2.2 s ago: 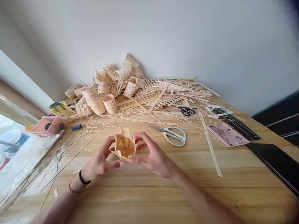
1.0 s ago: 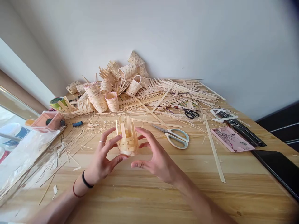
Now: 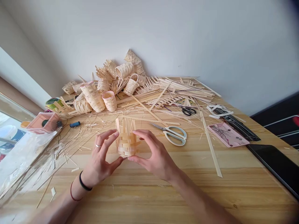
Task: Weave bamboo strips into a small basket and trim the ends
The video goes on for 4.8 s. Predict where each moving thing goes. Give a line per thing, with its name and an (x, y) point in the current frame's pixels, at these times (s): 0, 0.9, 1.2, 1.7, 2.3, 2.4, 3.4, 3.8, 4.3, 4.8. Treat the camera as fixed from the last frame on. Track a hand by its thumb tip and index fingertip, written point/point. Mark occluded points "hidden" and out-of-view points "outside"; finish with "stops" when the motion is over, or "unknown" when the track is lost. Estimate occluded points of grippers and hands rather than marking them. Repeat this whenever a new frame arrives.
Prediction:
small unfinished woven bamboo basket: (126, 142) (128, 139) (126, 141) (126, 143) (123, 147) (123, 147) (125, 161) (124, 160) (121, 153) (122, 156)
flat bamboo weaving strip: (148, 110) (148, 110) (148, 110) (148, 110) (148, 110) (148, 110) (144, 109) (146, 98) (134, 113) (141, 114)
second flat bamboo strip: hidden hidden hidden hidden hidden hidden hidden hidden (135, 110) (140, 114)
left hand: (124, 153)/(120, 132) (122, 152)/(128, 139) (122, 153)/(122, 134) (121, 154)/(121, 133) (121, 152)/(118, 132) (122, 152)/(120, 132) (119, 172)/(125, 135) (106, 173)/(124, 133) (116, 170)/(122, 137) (119, 172)/(125, 142)
right hand: (129, 157)/(132, 133) (128, 154)/(132, 138) (131, 155)/(130, 141) (130, 154)/(128, 138) (128, 157)/(121, 144) (127, 158)/(120, 145) (153, 117)/(155, 116) (156, 111)/(157, 114) (155, 126)/(151, 127) (159, 125)/(158, 130)

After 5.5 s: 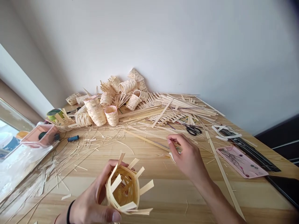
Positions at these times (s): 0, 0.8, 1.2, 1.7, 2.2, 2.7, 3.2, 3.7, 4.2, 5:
small unfinished woven bamboo basket: (123, 189) (121, 174) (120, 172) (118, 170) (119, 172) (120, 175) (122, 179) (121, 177) (124, 181) (122, 181)
flat bamboo weaving strip: (149, 138) (125, 141) (124, 144) (124, 144) (121, 148) (129, 149) (128, 153) (129, 156) (130, 160) (133, 158)
left hand: (116, 222)/(126, 169) (121, 189)/(116, 155) (120, 186)/(116, 153) (120, 184)/(115, 153) (120, 187)/(115, 153) (118, 192)/(112, 146) (119, 197)/(118, 155) (115, 196)/(109, 149) (119, 201)/(115, 160) (118, 197)/(116, 154)
right hand: (170, 140)/(167, 140) (155, 153)/(151, 154) (154, 155)/(150, 159) (156, 153)/(153, 157) (154, 156)/(150, 160) (157, 157)/(154, 159) (161, 154)/(151, 154) (156, 158)/(151, 163) (148, 163)/(140, 163) (152, 159)/(146, 160)

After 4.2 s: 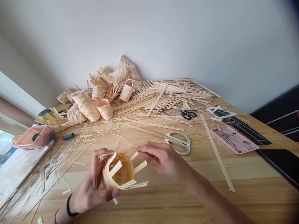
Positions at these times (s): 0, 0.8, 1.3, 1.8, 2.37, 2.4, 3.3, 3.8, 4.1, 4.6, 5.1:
small unfinished woven bamboo basket: (119, 172) (117, 172) (116, 178) (119, 176) (118, 171) (118, 171) (116, 172) (117, 172) (115, 171) (118, 176) (110, 164)
flat bamboo weaving strip: (124, 151) (126, 149) (127, 151) (131, 154) (132, 152) (132, 152) (126, 153) (126, 154) (126, 153) (134, 157) (128, 149)
left hand: (115, 191)/(109, 154) (112, 187)/(109, 147) (104, 196)/(109, 145) (117, 194)/(114, 155) (117, 189)/(112, 154) (117, 189)/(112, 154) (118, 192)/(108, 147) (111, 192)/(114, 149) (118, 195)/(116, 151) (122, 189)/(118, 151) (120, 172)/(109, 145)
right hand: (141, 152)/(134, 153) (145, 148)/(139, 149) (143, 151)/(140, 154) (148, 151)/(142, 153) (146, 154)/(144, 159) (146, 154)/(144, 159) (137, 161)/(141, 169) (136, 163)/(139, 169) (143, 164)/(137, 158) (152, 156)/(146, 151) (140, 171)/(140, 161)

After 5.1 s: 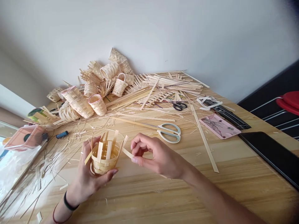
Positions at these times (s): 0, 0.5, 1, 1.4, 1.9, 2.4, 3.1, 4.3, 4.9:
small unfinished woven bamboo basket: (105, 157) (107, 155) (111, 163) (112, 163) (112, 164) (112, 161) (114, 164) (116, 162) (117, 161)
flat bamboo weaving strip: (121, 142) (126, 156) (126, 155) (129, 151) (123, 157) (119, 161) (119, 167) (125, 166) (126, 167)
left hand: (114, 165)/(102, 140) (112, 161)/(100, 138) (119, 172)/(107, 145) (120, 174)/(108, 146) (121, 175)/(112, 147) (121, 170)/(112, 147) (121, 166)/(113, 152) (121, 163)/(118, 154) (121, 163)/(122, 152)
right hand: (132, 161)/(133, 152) (132, 161)/(124, 159) (130, 149)/(134, 154) (132, 149)/(135, 156) (135, 156)/(130, 162) (126, 160)/(124, 161) (125, 160)/(124, 166) (128, 155)/(130, 162) (128, 164)/(130, 177)

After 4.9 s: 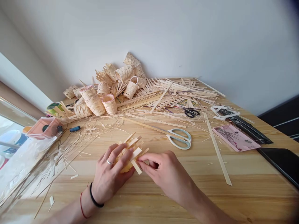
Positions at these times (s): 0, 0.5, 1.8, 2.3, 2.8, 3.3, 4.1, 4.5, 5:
small unfinished woven bamboo basket: (127, 157) (124, 157) (126, 172) (125, 167) (129, 180) (130, 183) (131, 188) (132, 190) (132, 186)
flat bamboo weaving strip: (135, 164) (132, 159) (135, 177) (133, 173) (136, 189) (136, 193) (136, 191) stops
left hand: (130, 160)/(132, 150) (125, 170)/(115, 143) (125, 190)/(118, 155) (129, 193)/(114, 153) (122, 217)/(121, 158) (123, 223)/(125, 161) unknown
right hand: (138, 161)/(139, 174) (139, 161)/(137, 143) (137, 188)/(132, 154) (137, 182)/(136, 154) (148, 217)/(130, 153) outside/(135, 163) (150, 154)/(136, 163) (137, 174)/(141, 172) (139, 170)/(143, 171)

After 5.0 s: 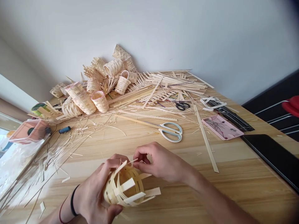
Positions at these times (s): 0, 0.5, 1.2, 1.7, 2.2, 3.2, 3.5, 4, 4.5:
small unfinished woven bamboo basket: (124, 186) (121, 169) (117, 161) (117, 160) (116, 153) (116, 156) (116, 159) (114, 159) (122, 171)
flat bamboo weaving strip: (127, 190) (125, 169) (122, 158) (122, 156) (116, 148) (116, 147) (117, 152) (115, 162) (122, 173)
left hand: (123, 214)/(129, 172) (122, 183)/(125, 151) (123, 169)/(121, 148) (125, 167)/(120, 146) (111, 154)/(108, 135) unknown
right hand: (131, 169)/(136, 169) (142, 139)/(139, 142) (130, 156)/(127, 160) (125, 163)/(124, 165) (127, 161)/(132, 132) (134, 148)/(128, 143) (130, 152)/(128, 155) (130, 156)/(136, 152) (131, 158)/(128, 156)

